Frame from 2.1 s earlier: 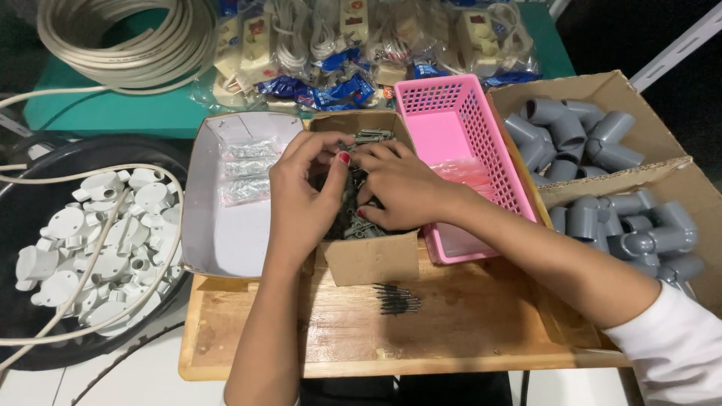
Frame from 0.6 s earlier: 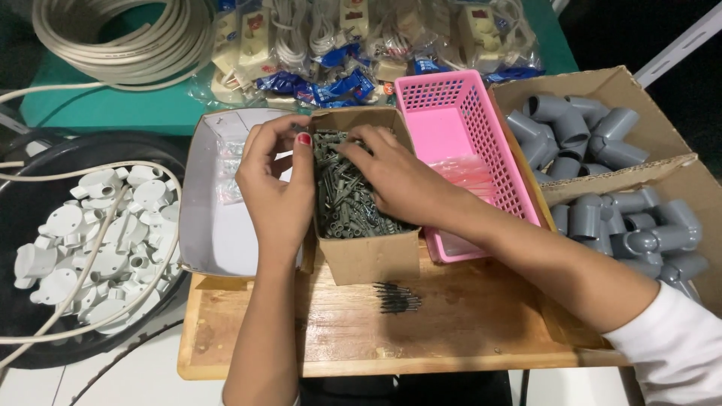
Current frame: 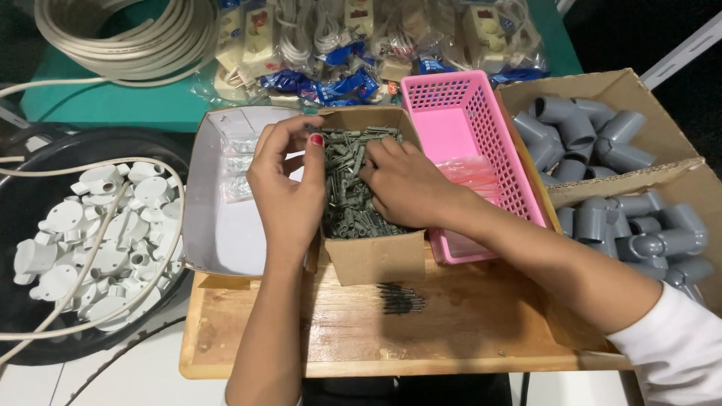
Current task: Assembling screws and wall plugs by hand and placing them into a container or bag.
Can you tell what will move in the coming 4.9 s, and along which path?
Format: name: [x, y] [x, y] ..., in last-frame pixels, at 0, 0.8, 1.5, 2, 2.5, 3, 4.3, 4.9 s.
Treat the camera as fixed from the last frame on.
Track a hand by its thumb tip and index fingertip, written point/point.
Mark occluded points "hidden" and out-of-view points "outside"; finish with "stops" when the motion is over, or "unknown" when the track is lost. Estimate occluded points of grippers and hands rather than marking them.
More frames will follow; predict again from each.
grey plastic wall plug: [314, 130] [316, 131] [316, 130] [314, 130] [316, 130] [317, 132] [320, 133] [334, 130]
left hand: [315, 138]/[322, 120] [319, 139]/[326, 121] [317, 140]/[327, 121] [317, 140]/[324, 122] [320, 141]/[328, 123] [319, 142]/[329, 124] [323, 143]/[330, 125] [332, 142]/[349, 122]
right hand: [378, 195]/[371, 175] [367, 183]/[353, 178] [365, 156]/[339, 161] [386, 134]/[354, 117] [386, 173]/[377, 168] [383, 175]/[381, 180] [369, 171]/[375, 169] [373, 162]/[369, 153]

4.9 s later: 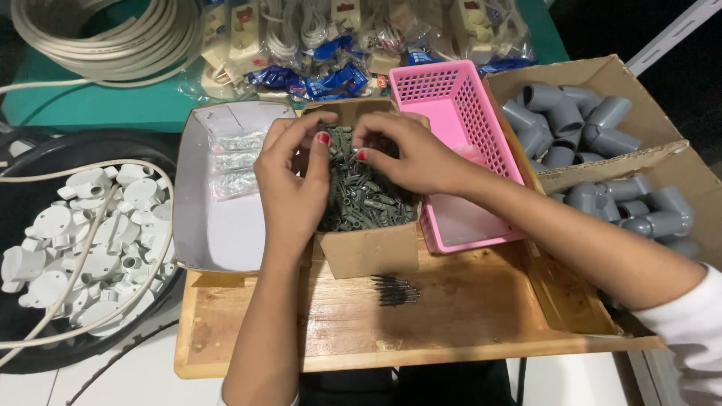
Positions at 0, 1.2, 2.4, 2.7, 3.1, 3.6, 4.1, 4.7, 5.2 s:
grey plastic wall plug: [320, 127] [312, 125] [310, 123] [330, 141] [351, 150] [328, 138] [333, 141] stops
left hand: [319, 139]/[336, 118] [310, 132]/[321, 110] [307, 130]/[321, 109] [329, 150]/[343, 132] [345, 162]/[358, 140] [326, 152]/[333, 130] [330, 155]/[337, 138] stops
right hand: [361, 159]/[358, 149] [371, 159]/[367, 155] [351, 149]/[359, 142] [381, 136]/[383, 133] [382, 154]/[371, 134] [413, 127]/[398, 119] [400, 160]/[376, 134] [377, 190]/[364, 204] [376, 201]/[367, 213]

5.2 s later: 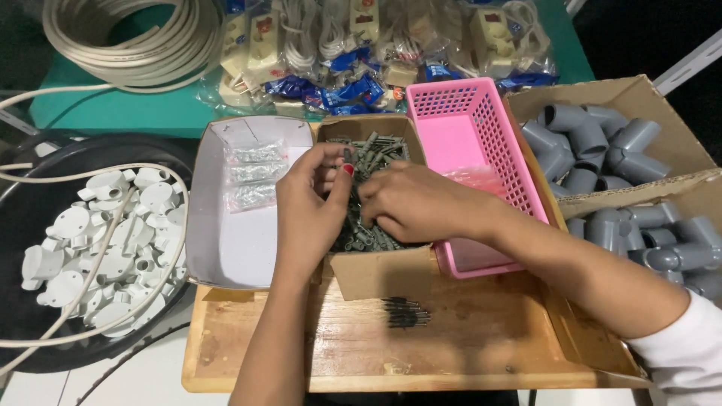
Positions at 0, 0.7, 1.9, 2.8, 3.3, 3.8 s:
right hand: [387, 217]/[378, 228] [381, 215]/[380, 214] [371, 221]/[370, 218] [359, 183]/[352, 191] [370, 206]/[370, 214] [381, 219]/[380, 210]

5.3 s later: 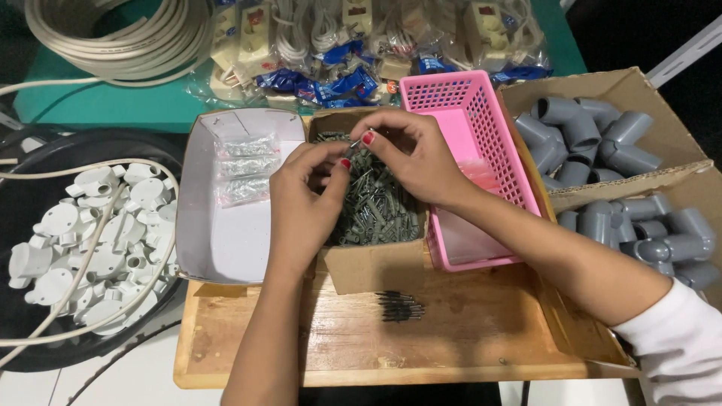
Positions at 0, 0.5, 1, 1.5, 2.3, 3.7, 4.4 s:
small metal screw: [357, 142] [361, 138] [357, 154] [357, 150] [362, 152] [374, 156] [370, 150]
left hand: [342, 169]/[350, 152] [343, 164]/[351, 147] [341, 167]/[355, 155] [338, 164]/[352, 154] [350, 163]/[367, 156] [358, 179]/[335, 115] [349, 165]/[312, 101]
right hand: [363, 136]/[353, 139] [358, 144]/[359, 126] [357, 149]/[381, 174] [359, 145]/[374, 160] [365, 153]/[363, 142] [376, 145]/[387, 145] [379, 140]/[380, 169]

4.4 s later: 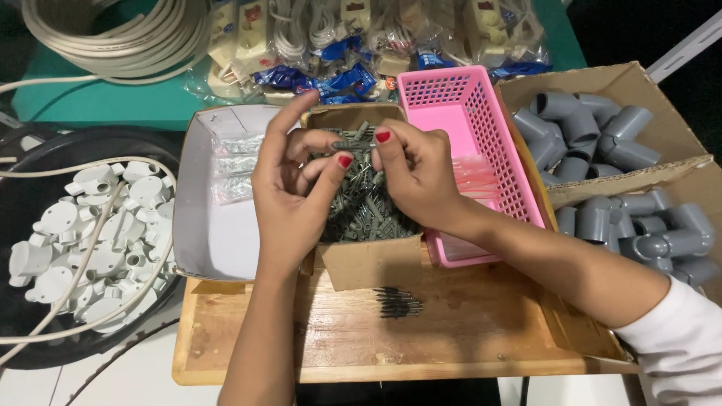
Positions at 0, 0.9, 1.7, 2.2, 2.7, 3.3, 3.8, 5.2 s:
grey plastic wall plug: [345, 145] [346, 158] [324, 140] [329, 143] [395, 283] [399, 329] [396, 329] [394, 334]
small metal screw: [368, 145] hidden [346, 152] [351, 149] [423, 277] [416, 331] stops
left hand: [347, 160]/[308, 95] [342, 158]/[347, 149] [314, 138]/[319, 128] [326, 142]/[329, 130] [385, 302]/[398, 275] [378, 354]/[389, 325] [381, 349]/[389, 318] [369, 355]/[379, 323]
right hand: [377, 135]/[378, 165] [353, 160]/[335, 145] [349, 157]/[348, 152] [359, 142]/[370, 171] [443, 290]/[420, 282] [421, 344]/[417, 327] [419, 342]/[419, 326] [406, 350]/[409, 295]

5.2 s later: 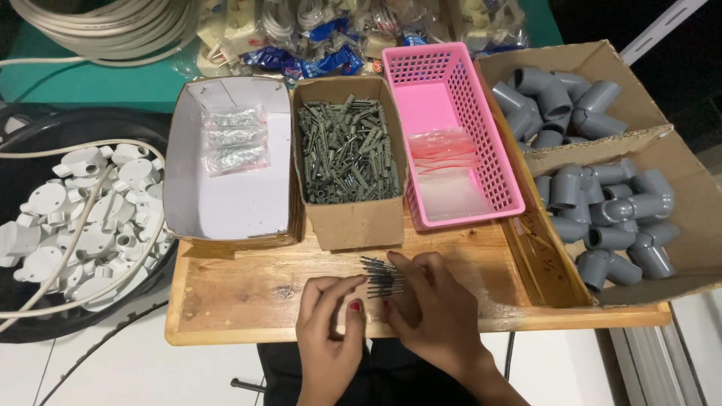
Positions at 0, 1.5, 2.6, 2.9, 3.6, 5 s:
grey plastic wall plug: hidden [339, 103] [346, 93] [342, 97] [349, 88] hidden
left hand: [354, 310]/[364, 279] [332, 107]/[347, 112] [336, 108]/[345, 99] [330, 116]/[340, 108] [339, 103]/[344, 98] [358, 114]/[359, 108]
right hand: [390, 307]/[393, 255] [352, 117]/[348, 113] [343, 118]/[350, 79] [342, 123]/[344, 84] [355, 112]/[350, 69] [365, 116]/[358, 92]

